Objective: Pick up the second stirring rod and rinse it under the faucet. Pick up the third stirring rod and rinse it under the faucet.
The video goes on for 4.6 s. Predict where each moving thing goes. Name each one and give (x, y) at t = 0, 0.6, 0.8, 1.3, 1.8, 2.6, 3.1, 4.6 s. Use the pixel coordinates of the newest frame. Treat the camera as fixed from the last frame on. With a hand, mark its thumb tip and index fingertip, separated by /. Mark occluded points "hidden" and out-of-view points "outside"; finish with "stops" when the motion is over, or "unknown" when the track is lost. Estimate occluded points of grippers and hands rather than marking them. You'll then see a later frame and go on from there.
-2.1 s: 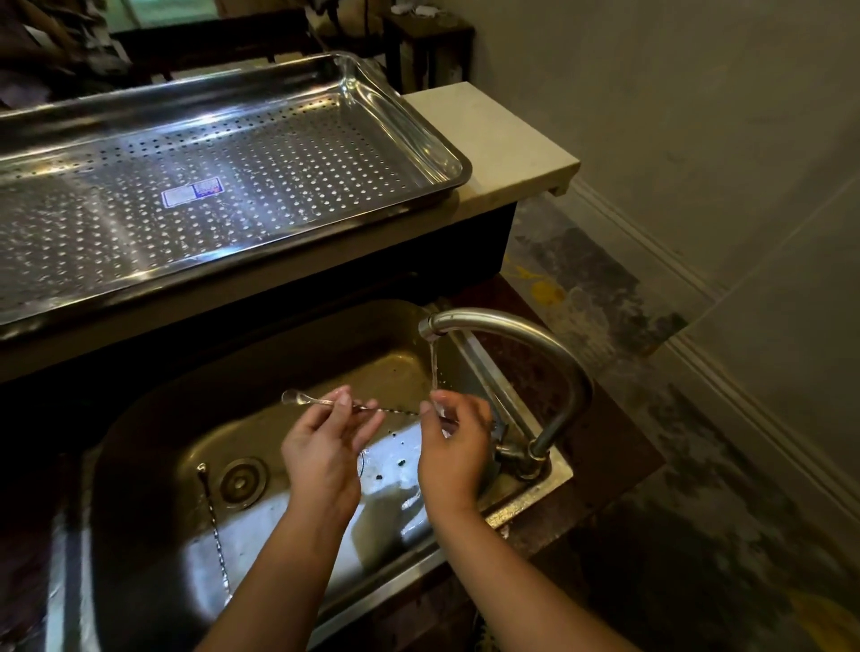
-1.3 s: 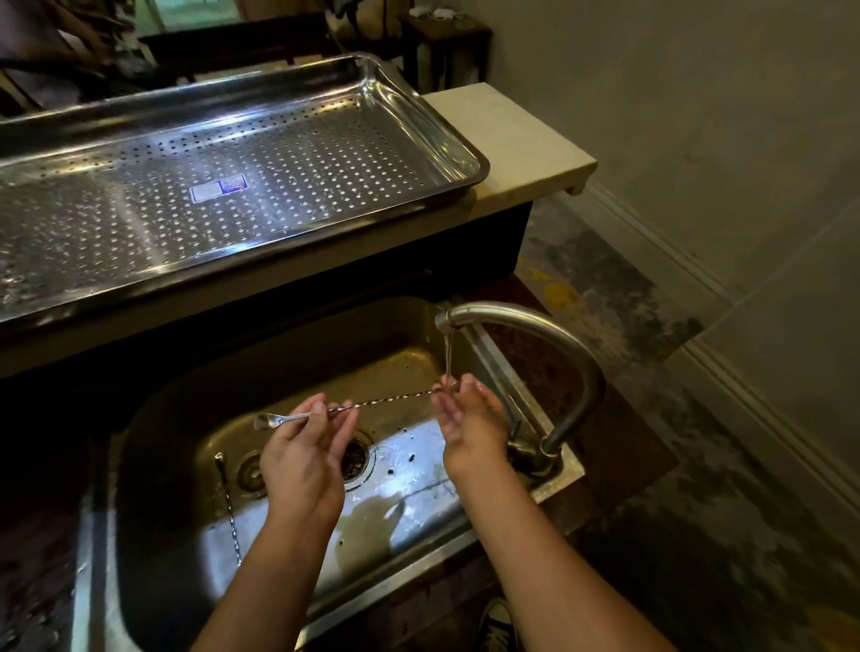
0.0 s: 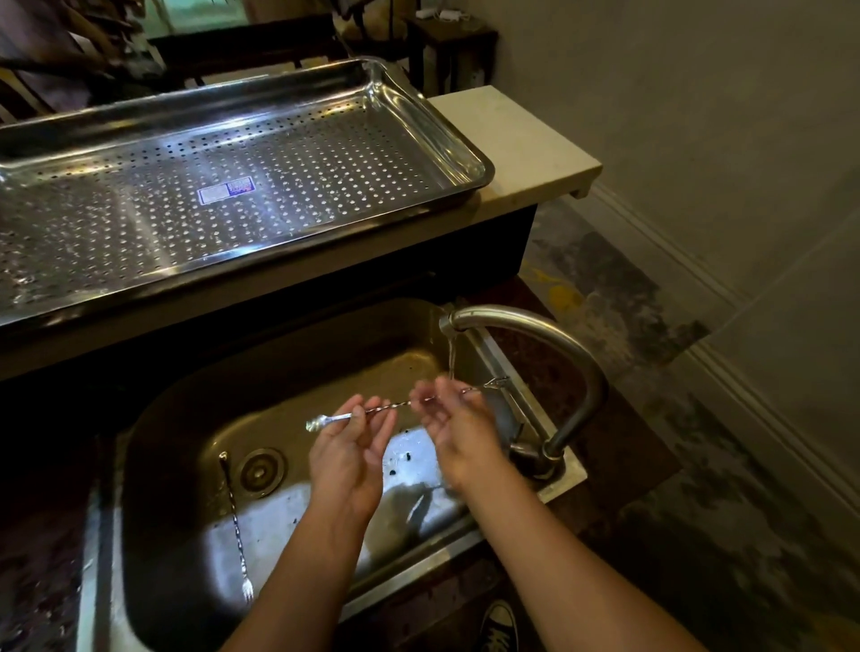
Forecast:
twisted metal stirring rod: (402, 403) (402, 401) (435, 399) (468, 396) (367, 414) (216, 536) (222, 528) (226, 526)
left hand: (365, 411)/(367, 399) (363, 406)/(359, 398) (415, 409)/(422, 405) (456, 371)/(461, 377) (339, 402)/(347, 387) (210, 528)/(209, 517) (214, 525)/(219, 521) outside
right hand: (431, 383)/(431, 383) (451, 373)/(447, 381) (454, 356)/(449, 369) (473, 374)/(466, 380) (419, 407)/(412, 415) (305, 563)/(320, 564) (301, 561)/(325, 549) (249, 618)/(272, 594)

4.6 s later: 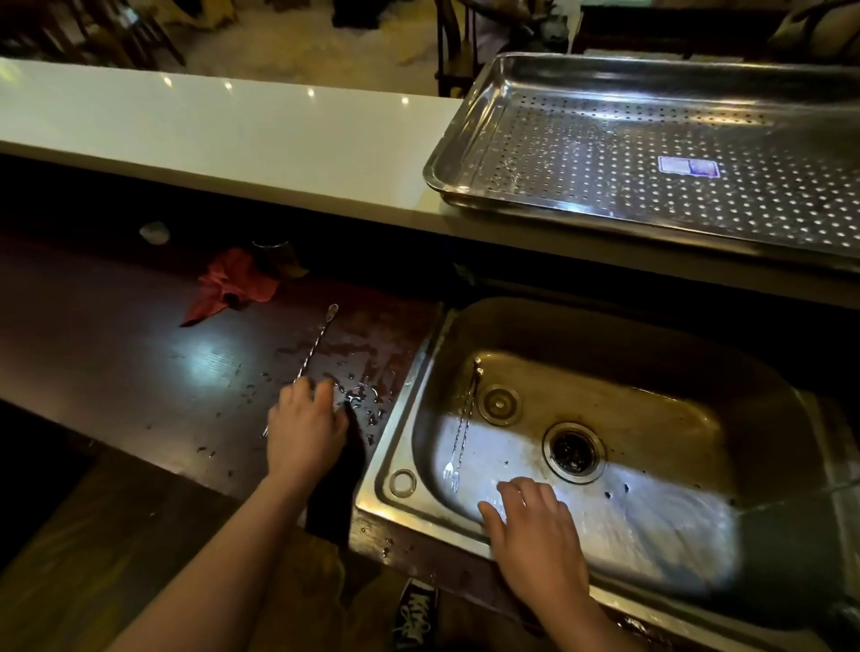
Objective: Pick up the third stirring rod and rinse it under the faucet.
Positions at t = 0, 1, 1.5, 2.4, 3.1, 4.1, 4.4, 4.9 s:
twisted metal stirring rod: (304, 367) (310, 356) (313, 359) (477, 419) (585, 502) (629, 527) (659, 514) (673, 503)
left hand: (337, 411)/(326, 394) (302, 365)/(301, 370) (318, 365)/(304, 371) (472, 433)/(470, 426) (578, 509)/(579, 502) (633, 544)/(650, 523) (663, 521)/(684, 512) (676, 504)/(696, 500)
right hand: (488, 510)/(502, 507) (483, 531)/(495, 508) (480, 536)/(492, 511) (518, 501)/(519, 499) (672, 460)/(658, 472) (686, 498)/(697, 481) (738, 500)/(755, 501) (750, 501)/(767, 491)

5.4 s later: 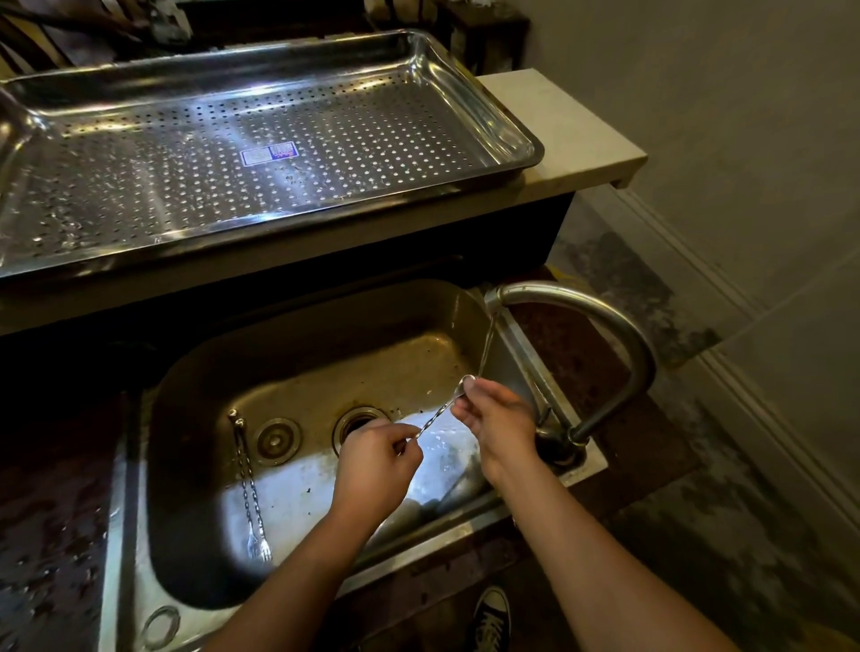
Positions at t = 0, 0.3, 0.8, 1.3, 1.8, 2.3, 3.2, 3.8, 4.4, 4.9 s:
twisted metal stirring rod: (410, 442) (410, 445) (410, 439) (414, 434) (435, 417) (436, 414) (456, 394) (463, 384) (471, 352) (473, 370)
left hand: (410, 442)/(423, 429) (410, 443)/(421, 429) (411, 440)/(422, 429) (415, 431)/(425, 425) (433, 417)/(446, 409) (433, 420)/(442, 417) (460, 398)/(478, 388) (455, 393)/(477, 387) (472, 353)/(489, 355) (461, 377)/(473, 382)
right hand: (461, 387)/(465, 383) (464, 390)/(468, 389) (455, 393)/(465, 382) (464, 379)/(466, 378) (447, 376)/(453, 369) (477, 351)/(467, 358) (469, 363)/(462, 346) (475, 340)/(462, 338) (478, 341)/(470, 327) (491, 329)/(483, 325)

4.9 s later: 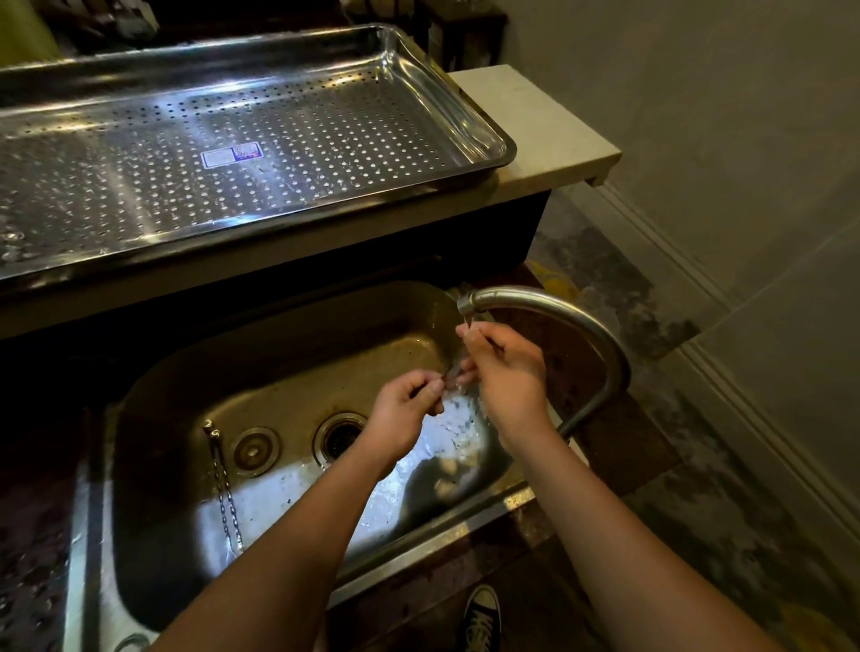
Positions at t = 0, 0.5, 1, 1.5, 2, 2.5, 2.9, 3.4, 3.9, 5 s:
twisted metal stirring rod: (450, 375) (450, 372) (453, 370) (460, 348) (456, 360) (463, 362) (450, 354) (420, 343) (421, 348) (235, 452)
left hand: (438, 382)/(451, 387) (445, 379)/(457, 379) (436, 397)/(448, 407) (428, 395)/(441, 400) (468, 339)/(465, 321) (473, 349)/(479, 345) (465, 324)/(471, 338) (419, 319)/(428, 320) (425, 327)/(432, 328) (216, 426)/(225, 421)
right hand: (467, 333)/(459, 330) (467, 329)/(466, 334) (472, 323)/(464, 331) (455, 337)/(447, 341) (448, 372)/(431, 372) (453, 387)/(430, 377) (454, 371)/(434, 367) (434, 367)/(433, 375) (423, 382)/(424, 393) (418, 459)/(411, 461)

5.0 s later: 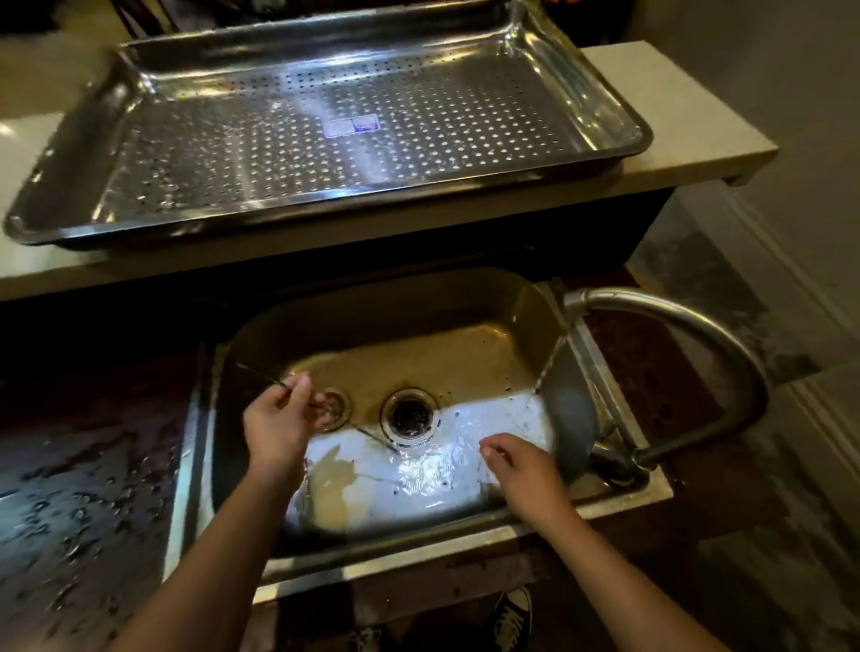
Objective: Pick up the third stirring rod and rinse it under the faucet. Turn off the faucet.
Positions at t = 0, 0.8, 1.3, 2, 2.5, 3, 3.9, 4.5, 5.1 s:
twisted metal stirring rod: (320, 407) (289, 441) (295, 441) (288, 440) stops
left hand: (306, 380)/(313, 377) (289, 418)/(294, 422) (284, 415)/(290, 418) (320, 506)/(312, 485) (329, 526)/(319, 491) (336, 530)/(330, 491) (333, 522)/(331, 485) (331, 520)/(325, 479) (328, 526)/(317, 486)
right hand: (485, 449)/(477, 450) (436, 472)/(436, 462) (443, 488)/(459, 487) (446, 485)/(457, 478) (465, 476)/(467, 481) (624, 424)/(613, 411) (617, 425)/(602, 415) (616, 437)/(595, 426) (461, 460)/(457, 452)

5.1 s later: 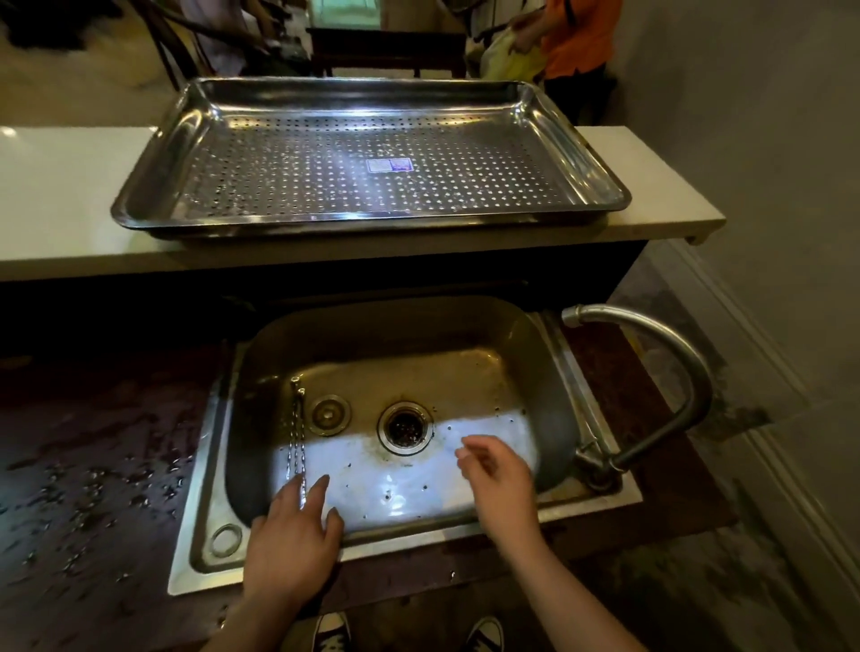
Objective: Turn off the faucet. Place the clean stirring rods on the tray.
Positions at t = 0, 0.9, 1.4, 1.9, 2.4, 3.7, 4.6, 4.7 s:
twisted metal stirring rod: (302, 444) (302, 444) (299, 447) (314, 440) (315, 326) (448, 174) (441, 170) (441, 170)
left hand: (335, 510)/(324, 476) (231, 434)/(207, 398) stops
right hand: (461, 453)/(459, 445) (320, 455)/(317, 466) (310, 446)/(308, 451) (315, 446)/(313, 440) (319, 345)/(310, 332) (460, 168)/(452, 164) (293, 408)/(295, 420) (302, 424)/(303, 435)

